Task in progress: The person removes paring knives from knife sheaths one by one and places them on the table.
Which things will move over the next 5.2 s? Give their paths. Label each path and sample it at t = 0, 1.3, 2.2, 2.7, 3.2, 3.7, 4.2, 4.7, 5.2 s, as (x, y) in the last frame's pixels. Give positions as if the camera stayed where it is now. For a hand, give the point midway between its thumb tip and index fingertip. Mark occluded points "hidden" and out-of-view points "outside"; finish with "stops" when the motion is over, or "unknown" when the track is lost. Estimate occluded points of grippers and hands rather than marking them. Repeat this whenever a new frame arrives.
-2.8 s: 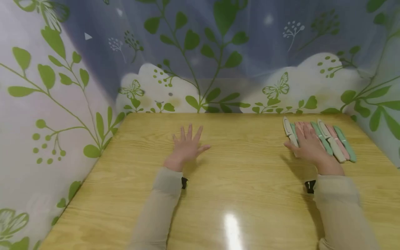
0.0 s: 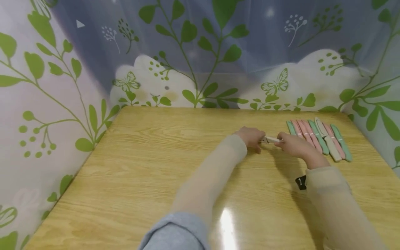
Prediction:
cream-handled paring knife: (274, 140) (241, 148) (242, 148) stops
cream knife sheath: (264, 140) (227, 148) stops
left hand: (257, 146) (225, 153) stops
right hand: (271, 142) (240, 149) (243, 148) (243, 150) (244, 150) (244, 149) (244, 150) stops

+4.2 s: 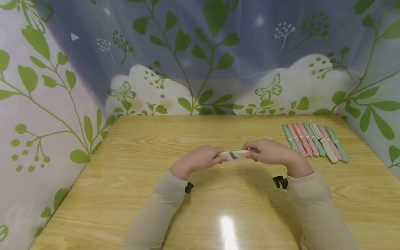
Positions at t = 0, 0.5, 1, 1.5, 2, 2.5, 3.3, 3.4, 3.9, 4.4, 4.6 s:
cream-handled paring knife: (241, 153) (241, 154) (241, 154) (241, 153) (243, 153) (244, 151) (246, 150) (246, 150) (247, 149) (251, 146) (253, 144)
cream knife sheath: (225, 155) (225, 156) (223, 155) (221, 155) (220, 154) (218, 153) (217, 151) (217, 151) (215, 150) (210, 145) (206, 144)
left hand: (223, 159) (223, 159) (222, 159) (221, 159) (218, 158) (220, 153) (217, 155) (216, 155) (215, 154) (209, 150) (207, 149)
right hand: (241, 154) (242, 154) (244, 154) (245, 154) (246, 153) (249, 151) (251, 150) (251, 150) (252, 149) (258, 146) (259, 145)

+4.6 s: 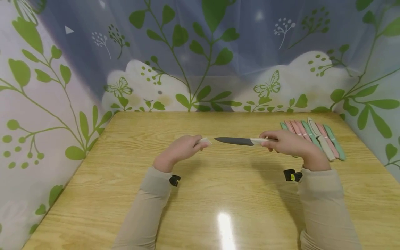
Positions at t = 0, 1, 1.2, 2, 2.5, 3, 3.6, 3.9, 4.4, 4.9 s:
cream-handled paring knife: (251, 142) (209, 120) (201, 123) (187, 128) (180, 128) stops
cream knife sheath: (204, 142) (175, 122) (172, 119) (166, 131) (169, 132) stops
left hand: (204, 146) (179, 124) (176, 122) (166, 128) (170, 130) stops
right hand: (257, 143) (216, 128) (206, 128) (188, 133) (181, 134) (181, 135) (182, 133) (193, 124) (225, 123) (267, 129)

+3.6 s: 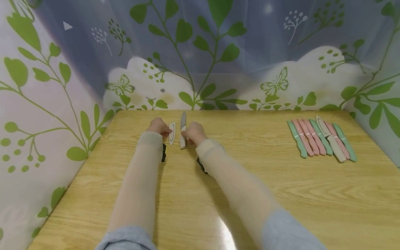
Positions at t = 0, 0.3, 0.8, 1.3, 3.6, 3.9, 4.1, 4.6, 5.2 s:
mint-green-handled paring knife: (300, 146) (300, 146) (300, 146) hidden hidden hidden (266, 145) (260, 154) (263, 159)
mint-green knife sheath: (292, 128) (292, 128) (292, 128) hidden hidden hidden (238, 134) (228, 148) (232, 150)
left hand: (172, 131) (172, 131) (173, 131) (172, 130) (190, 119) (212, 127) (220, 132) (227, 139) (233, 149)
right hand: (185, 133) (197, 123) (230, 122) (274, 128) unknown

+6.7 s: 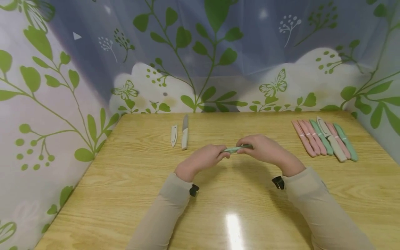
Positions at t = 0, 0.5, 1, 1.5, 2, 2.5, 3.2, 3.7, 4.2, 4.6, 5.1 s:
right hand: (235, 149) (235, 150) (237, 149) (237, 149) (238, 150) (239, 149) (239, 148) (240, 148) (240, 148) stops

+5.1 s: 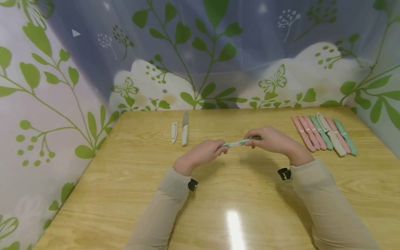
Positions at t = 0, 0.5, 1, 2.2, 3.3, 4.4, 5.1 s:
mint-green-handled paring knife: (242, 142) (244, 142) (245, 141) (250, 140) (239, 123) (205, 124) (204, 129)
mint-green knife sheath: (227, 145) (226, 145) (226, 145) (223, 144) (208, 127) (196, 129) hidden
left hand: (226, 150) (226, 150) (226, 150) (223, 148) (209, 129) (193, 124) (194, 122)
right hand: (243, 143) (243, 142) (245, 142) (249, 139) (241, 124) (207, 129) (204, 131)

